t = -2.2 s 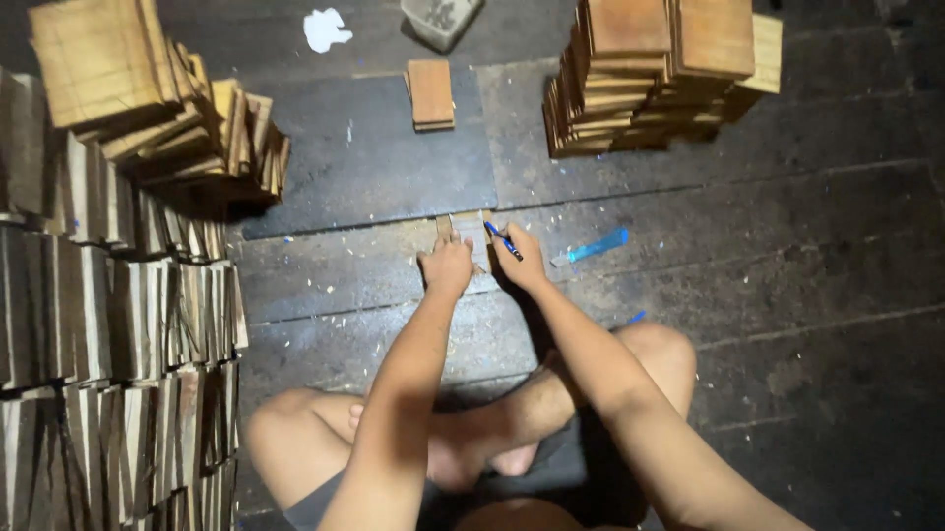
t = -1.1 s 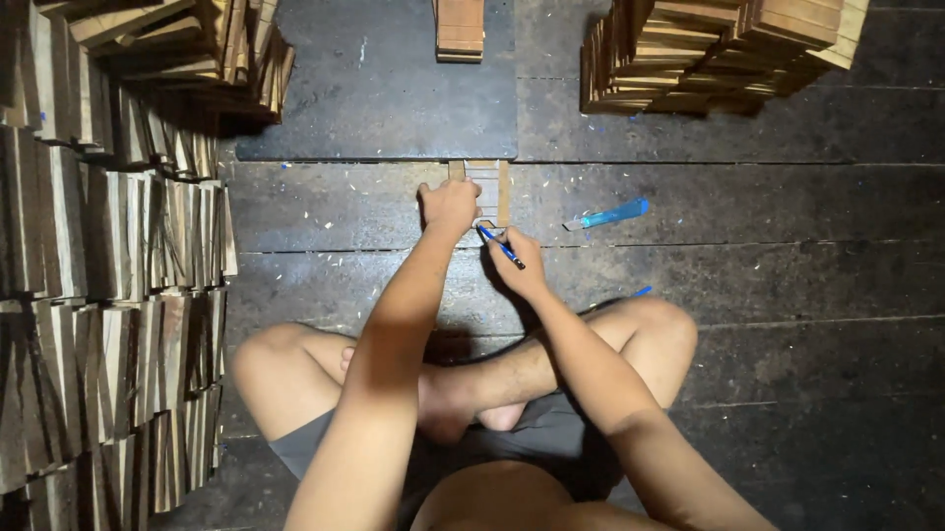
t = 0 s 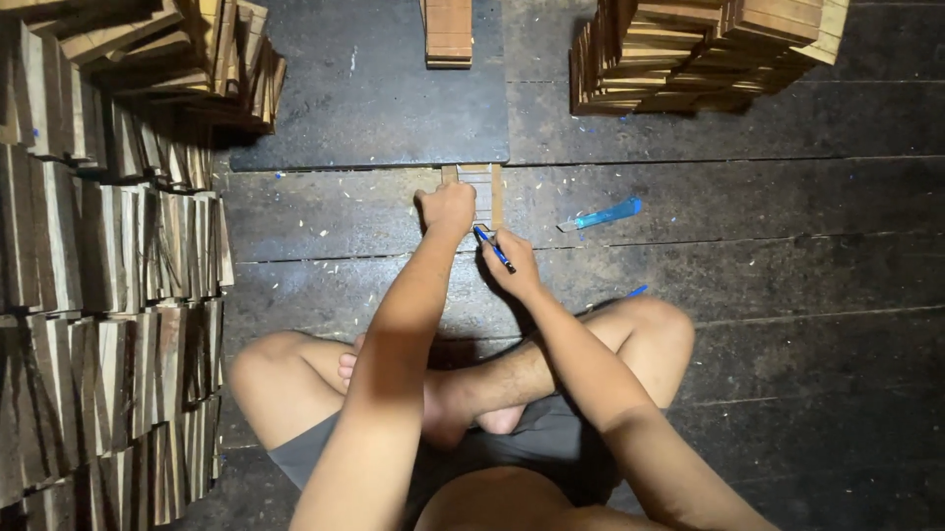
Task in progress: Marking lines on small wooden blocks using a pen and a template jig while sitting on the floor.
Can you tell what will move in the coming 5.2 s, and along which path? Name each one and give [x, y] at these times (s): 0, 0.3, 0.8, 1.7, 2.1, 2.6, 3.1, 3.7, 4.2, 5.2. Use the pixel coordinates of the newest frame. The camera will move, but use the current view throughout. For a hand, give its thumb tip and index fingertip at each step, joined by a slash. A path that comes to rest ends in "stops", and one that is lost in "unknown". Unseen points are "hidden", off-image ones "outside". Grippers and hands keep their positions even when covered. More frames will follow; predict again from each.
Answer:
blue pen: [495, 249] [489, 254] [496, 250] [539, 230] [500, 187] [458, 186] [451, 193] [451, 140] [450, 188] [474, 131]
left hand: [460, 196]/[466, 203] [463, 199]/[467, 205] [461, 200]/[468, 207] [488, 209]/[485, 211] [484, 206]/[467, 193] [475, 211]/[454, 193] [486, 213]/[462, 194] [518, 215]/[500, 199] [507, 219]/[493, 200] [514, 214]/[508, 209]
right hand: [483, 243]/[496, 252] [480, 246]/[491, 256] [489, 246]/[499, 257] [526, 225]/[533, 221] [477, 193]/[491, 185] [451, 203]/[453, 189] [445, 201]/[446, 190] [448, 156]/[447, 146] [443, 196]/[447, 182] [452, 145]/[465, 135]

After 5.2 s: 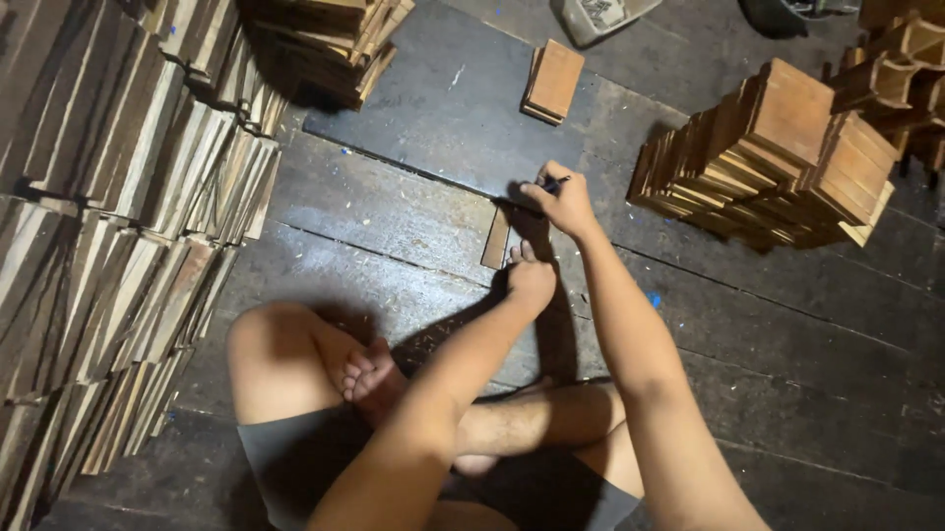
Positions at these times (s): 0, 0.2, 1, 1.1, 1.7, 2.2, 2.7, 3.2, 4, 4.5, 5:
blue pen: [551, 184] [563, 215] [560, 212] [558, 210] [563, 209] [562, 208] [563, 210] [549, 196] [548, 210] [534, 198] [659, 383]
grey template jig: hidden [520, 233] [523, 237] [522, 238] [519, 237] [520, 237] [518, 238] [516, 235] [512, 234] [506, 240] [536, 280]
left hand: [542, 269]/[536, 261] [537, 263]/[544, 255] [537, 262]/[540, 251] [537, 263]/[539, 252] [537, 264]/[535, 255] [537, 263]/[537, 256] [535, 267]/[532, 263] [534, 264]/[530, 259] [530, 265]/[526, 259] [528, 270]/[522, 263] [545, 326]/[542, 305]
right hand: [525, 189]/[540, 185] [543, 207]/[558, 207] [550, 210]/[556, 209] [550, 208]/[555, 208] [555, 215]/[559, 213] [547, 205]/[554, 206] [551, 208]/[559, 211] [546, 205]/[541, 202] [540, 205]/[549, 210] [538, 209]/[530, 199] [651, 388]/[665, 355]

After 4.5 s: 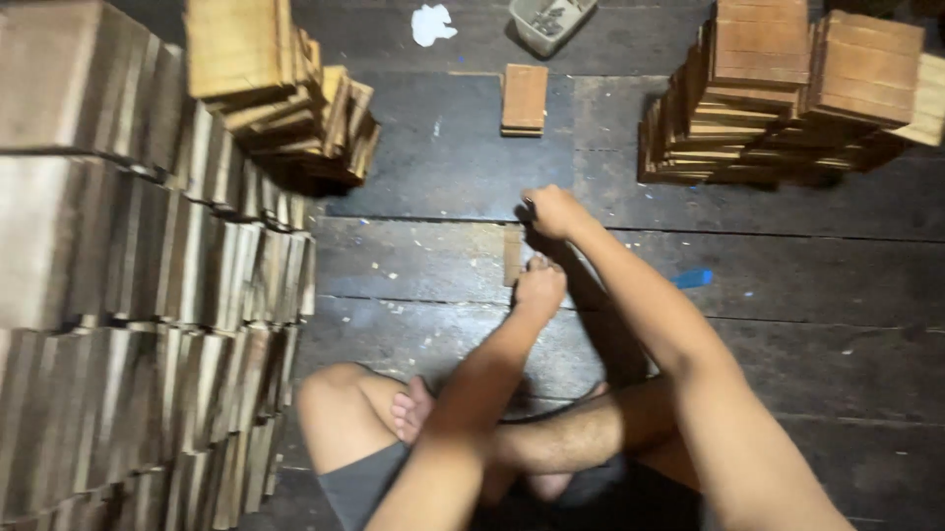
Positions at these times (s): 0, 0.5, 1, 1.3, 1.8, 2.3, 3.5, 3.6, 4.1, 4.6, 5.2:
blue pen: [530, 208] [713, 356] [728, 385] [730, 392] [738, 397] [718, 414] [357, 92] [344, 25] [420, 155] [790, 85] [789, 78]
grey template jig: [530, 254] [557, 283] [584, 299] stops
tan wooden block: [517, 255] [517, 255] [543, 248] [551, 256] [546, 298] [513, 323] [275, 20] outside [241, 33] stops
left hand: [555, 275]/[550, 271] [573, 325]/[566, 305] [568, 272]/[514, 223] [552, 247]/[540, 236] [510, 277]/[519, 287] [471, 302]/[482, 300] [432, 348]/[430, 341] [430, 353]/[430, 342] [437, 344]/[433, 334] stops
right hand: [536, 216]/[528, 210] [708, 364]/[709, 324] [714, 376]/[722, 365] [719, 379]/[728, 372] [717, 390]/[731, 376] [698, 412]/[712, 395] [325, 42]/[340, 46] [301, 0]/outside [401, 153]/[414, 134] [744, 88]/[816, 67] [721, 89]/[797, 77]

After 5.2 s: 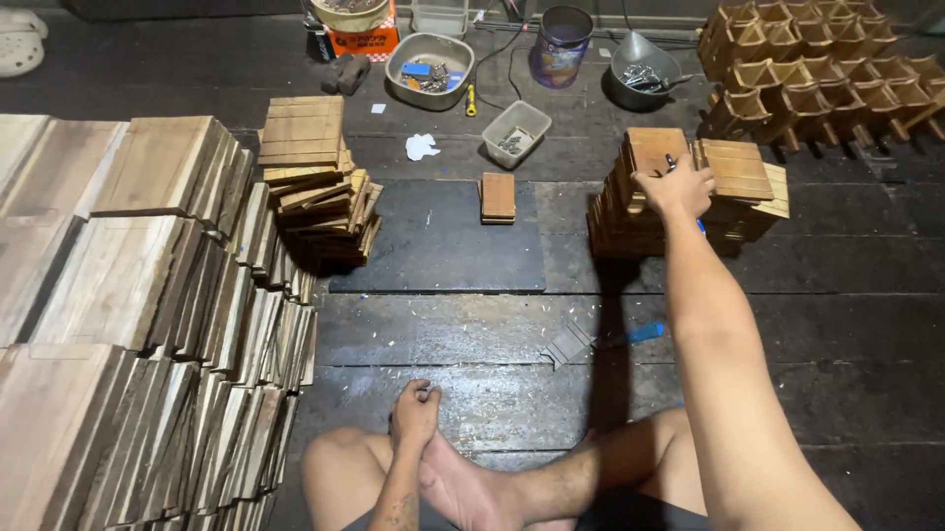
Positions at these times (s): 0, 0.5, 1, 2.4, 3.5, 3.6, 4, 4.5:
blue pen: [673, 167] [578, 301] [548, 353] [582, 337] [527, 335] [528, 333] [526, 334] [559, 332]
grey template jig: [567, 347] [567, 347] [567, 347] [579, 323] [517, 315] stops
orange-brown wooden block: [659, 152] [552, 277] [519, 315] [514, 317] stops
left hand: [436, 388]/[430, 383] [433, 388]/[426, 384] [438, 387]/[431, 382] [524, 347]/[512, 327] [507, 347]/[500, 320] [511, 346]/[502, 321] [512, 343]/[512, 325] [512, 348]/[509, 327]
right hand: [632, 174]/[679, 167] [543, 306]/[585, 291] [492, 346]/[531, 335] [562, 347]/[583, 334] [523, 345]/[526, 330] [523, 340]/[526, 329] [520, 340]/[523, 328] [572, 316]/[559, 319]

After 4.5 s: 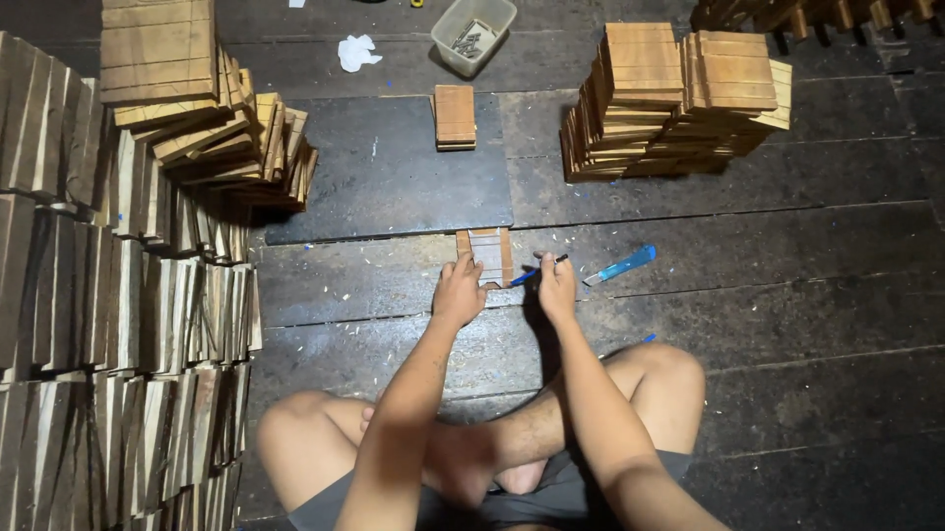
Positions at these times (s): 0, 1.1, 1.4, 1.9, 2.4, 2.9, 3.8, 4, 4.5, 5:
blue pen: [536, 271] [515, 249] [514, 253] [529, 281] [520, 279] [546, 272] [469, 253] [459, 213] [463, 245] [465, 230]
grey template jig: [487, 255] [488, 252] [484, 249] [485, 257] [490, 254] [484, 253] [464, 243] [459, 240] [463, 244] [468, 247]
left hand: [485, 290]/[481, 267] [490, 272]/[487, 255] [490, 273]/[487, 255] [490, 273]/[487, 254] [492, 273]/[488, 255] [501, 268]/[496, 261] [508, 263]/[493, 251] [510, 263]/[498, 251] [511, 267]/[497, 257] [511, 261]/[495, 249]
right hand: [550, 254]/[536, 257] [504, 244]/[512, 248] [505, 247]/[516, 254] [521, 278]/[530, 284] [511, 279]/[521, 284] [538, 272]/[548, 269] [464, 260]/[469, 251] [456, 227]/[458, 220] [459, 260]/[461, 251] [457, 240]/[461, 235]

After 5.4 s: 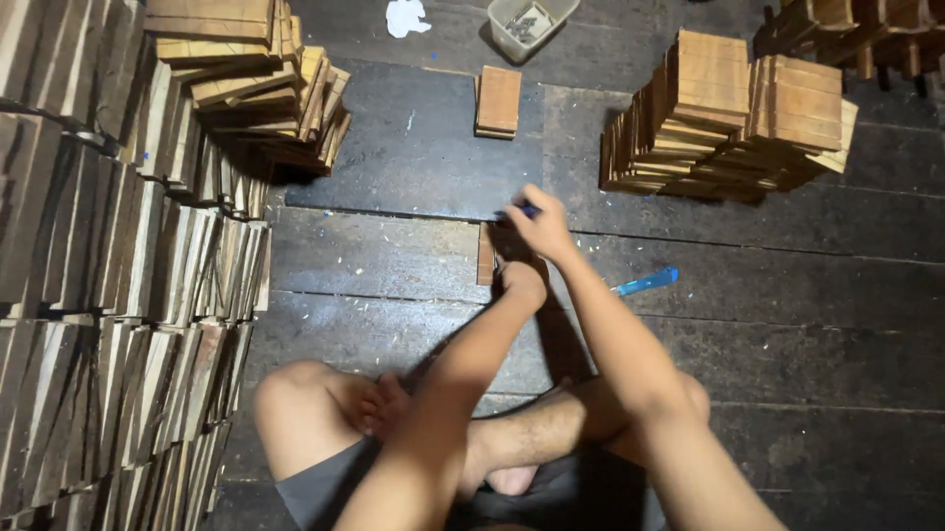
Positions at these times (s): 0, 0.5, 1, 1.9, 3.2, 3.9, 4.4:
blue pen: [527, 211] [538, 309] [529, 308] [533, 309] [555, 257] [534, 221] [545, 207]
left hand: [534, 277]/[526, 282] [508, 273]/[516, 256] [509, 273]/[515, 255] [506, 271]/[513, 260] [515, 274]/[518, 275] [530, 284]/[518, 265] [524, 274]/[517, 272]
right hand: [506, 208]/[514, 204] [528, 304]/[536, 307] [522, 301]/[532, 310] [525, 300]/[533, 310] [547, 255]/[555, 256] [522, 223]/[529, 223] [528, 214]/[536, 215]

